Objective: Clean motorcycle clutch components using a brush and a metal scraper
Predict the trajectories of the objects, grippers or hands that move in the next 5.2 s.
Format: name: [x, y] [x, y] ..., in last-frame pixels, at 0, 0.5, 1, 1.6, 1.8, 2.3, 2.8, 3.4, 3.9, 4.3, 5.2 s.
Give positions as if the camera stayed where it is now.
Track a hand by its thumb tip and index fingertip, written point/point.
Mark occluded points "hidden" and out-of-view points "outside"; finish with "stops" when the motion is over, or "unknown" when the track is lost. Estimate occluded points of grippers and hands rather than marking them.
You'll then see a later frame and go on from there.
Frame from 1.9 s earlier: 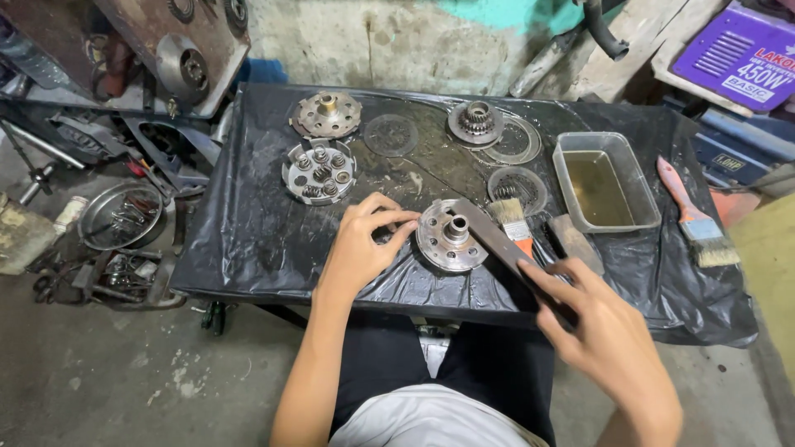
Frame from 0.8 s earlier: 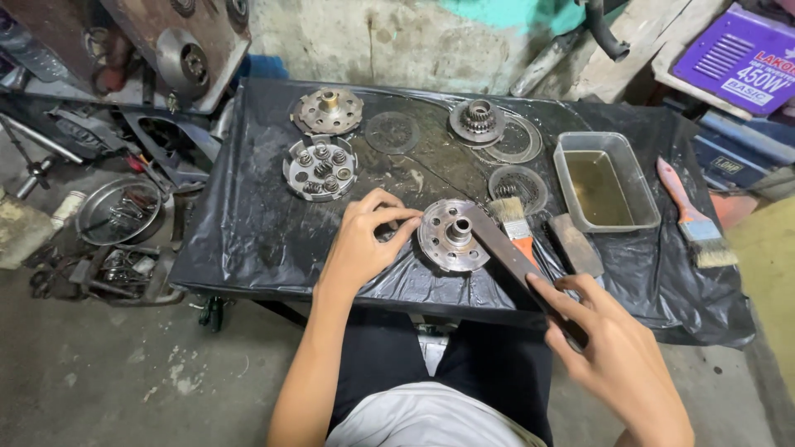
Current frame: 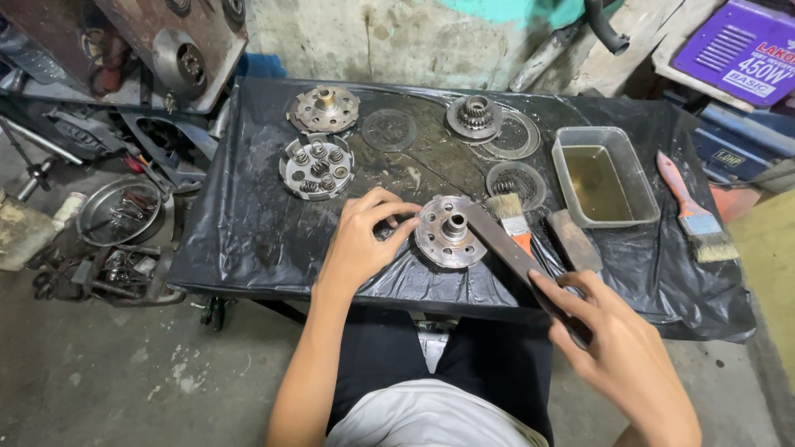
long flat metal file: [524, 267] [511, 255] [503, 245] [523, 265] [517, 261] [522, 262] [508, 253] [506, 251] [535, 274] [491, 229] [492, 232]
left hand: [418, 223]/[421, 216] [417, 219]/[420, 212] [416, 219]/[420, 213] [442, 277]/[436, 207] [442, 274]/[436, 210] [443, 271]/[437, 206] [443, 272]/[435, 208] [442, 271]/[436, 208] [443, 270]/[423, 175] [443, 271]/[414, 170] [442, 271]/[416, 174]
right hand: [554, 325]/[533, 273] [541, 310]/[521, 264] [531, 297]/[511, 254] [550, 321]/[529, 273] [547, 315]/[526, 269] [549, 317]/[529, 270] [533, 307]/[515, 264] [532, 304]/[512, 262] [567, 329]/[548, 279] [518, 275]/[496, 232] [520, 278]/[497, 236]

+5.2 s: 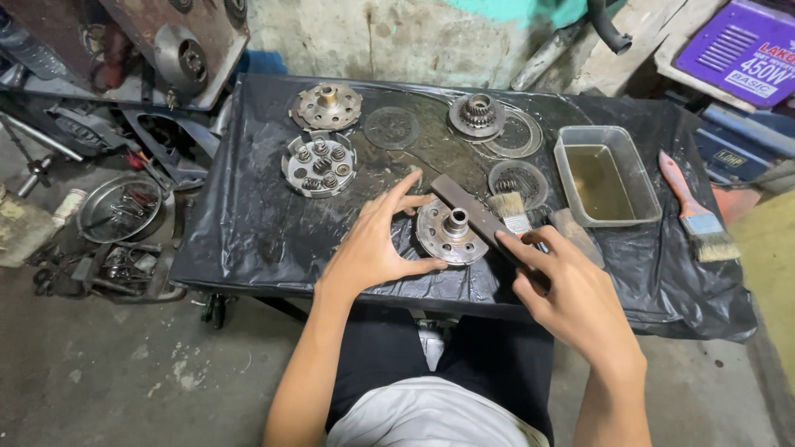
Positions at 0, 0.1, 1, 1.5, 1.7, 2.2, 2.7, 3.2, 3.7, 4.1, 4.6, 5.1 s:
long flat metal file: [494, 231] [497, 232] [503, 242] [516, 283] [488, 265] [509, 280] [502, 292] [532, 297] [554, 270] [531, 263] [528, 262] [526, 258]
left hand: [445, 269]/[419, 173] [445, 270]/[420, 173] [443, 268]/[418, 173] [443, 269]/[417, 173] [442, 268]/[415, 174] [402, 233]/[422, 177] [427, 229]/[434, 212] [438, 269]/[437, 217] [439, 269]/[429, 192] [438, 268]/[402, 164] stops
right hand: [522, 277]/[499, 235] [525, 280]/[502, 235] [531, 295]/[512, 249] [564, 334]/[531, 291] [530, 311]/[501, 271] [557, 324]/[522, 284] [579, 329]/[518, 298] [587, 319]/[553, 305] [588, 310]/[572, 280] [561, 306]/[542, 271] [564, 312]/[543, 272] [566, 296]/[540, 260]

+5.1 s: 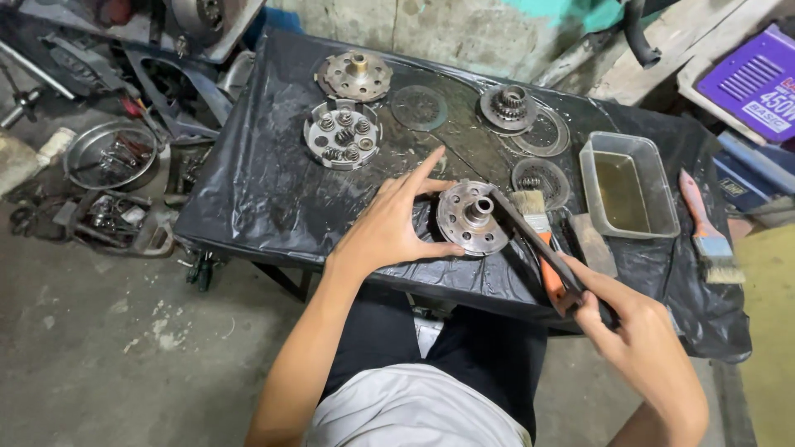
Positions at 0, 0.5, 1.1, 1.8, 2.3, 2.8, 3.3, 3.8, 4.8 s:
long flat metal file: [550, 257] [531, 242] [540, 258] [567, 275] [611, 242] [603, 238] [612, 240] [602, 237] [594, 241]
grey sharpening stone block: [594, 246] [594, 246] [594, 246] [594, 246] [594, 246] [594, 246] [596, 262] [592, 268] [581, 280]
right hand: [587, 300]/[563, 261] [565, 287]/[541, 248] [562, 297]/[547, 262] [597, 320]/[583, 285] [621, 283]/[630, 253] [598, 286]/[602, 264] [583, 283]/[600, 269] [594, 280]/[601, 242] [626, 273]/[633, 249]

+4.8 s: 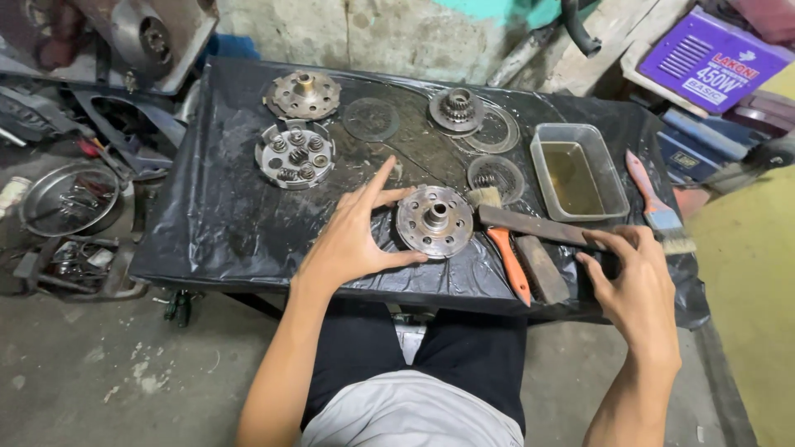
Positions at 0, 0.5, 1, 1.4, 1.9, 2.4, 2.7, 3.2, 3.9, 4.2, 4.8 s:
long flat metal file: [549, 231] [641, 205] [626, 224] stops
grey sharpening stone block: [542, 269] [542, 269] [542, 269] [541, 267] [480, 252] [465, 253] [468, 255] [484, 235] [467, 253] [460, 252] [458, 255]
right hand: [583, 258]/[587, 234] [640, 255]/[667, 237] [628, 263]/[637, 252] [532, 288]/[540, 255] [482, 276]/[483, 245] [472, 275]/[464, 244] [476, 275]/[467, 249] [489, 256]/[484, 231] [470, 275]/[465, 243] [466, 276]/[457, 247] [467, 279]/[452, 247]

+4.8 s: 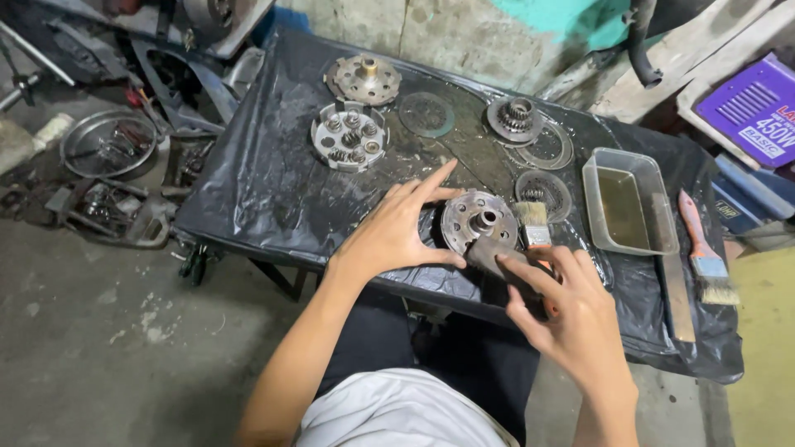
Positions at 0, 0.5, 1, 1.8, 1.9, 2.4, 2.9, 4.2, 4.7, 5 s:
grey sharpening stone block: [501, 264] [485, 255] [474, 240] [488, 258] [498, 263] [524, 260] [515, 267] [526, 245] [529, 242] [520, 218]
right hand: [511, 291]/[502, 256] [487, 282]/[484, 242] [469, 264]/[471, 226] [490, 285]/[491, 244] [500, 288]/[501, 247] [531, 285]/[533, 247] [525, 288]/[526, 251] [532, 267]/[533, 243] [534, 264]/[534, 240] [528, 245]/[522, 218]

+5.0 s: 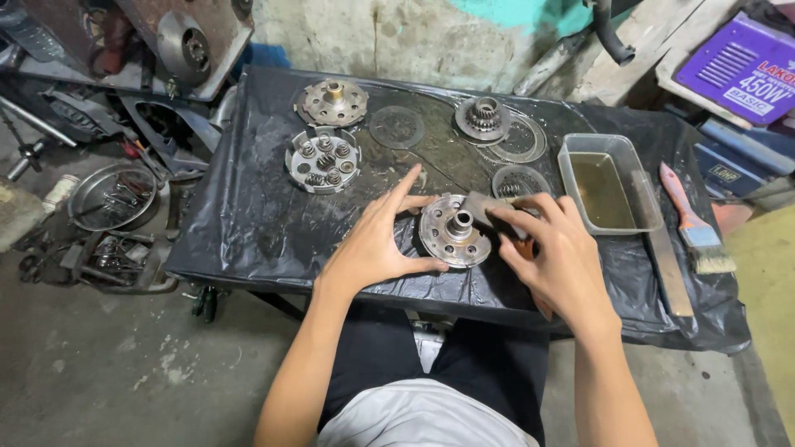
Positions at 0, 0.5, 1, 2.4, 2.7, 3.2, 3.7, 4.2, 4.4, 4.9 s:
grey sharpening stone block: [494, 216] [469, 197] [470, 194] [455, 195] [454, 197] [446, 208] [470, 191] [509, 225] [496, 216] [481, 231]
left hand: [444, 278]/[419, 164] [444, 277]/[411, 161] [443, 276]/[400, 156] [444, 275]/[399, 156] [445, 273]/[398, 155] [446, 275]/[397, 155] [446, 274]/[398, 155] [446, 275]/[423, 167] [449, 277]/[441, 187] [448, 275]/[446, 209]
right hand: [501, 243]/[492, 217] [493, 218]/[470, 195] [495, 216]/[470, 189] [480, 206]/[460, 188] [477, 206]/[457, 189] [470, 214]/[447, 202] [490, 218]/[471, 191] [515, 249]/[507, 218] [503, 240]/[496, 209] [491, 251]/[480, 229]

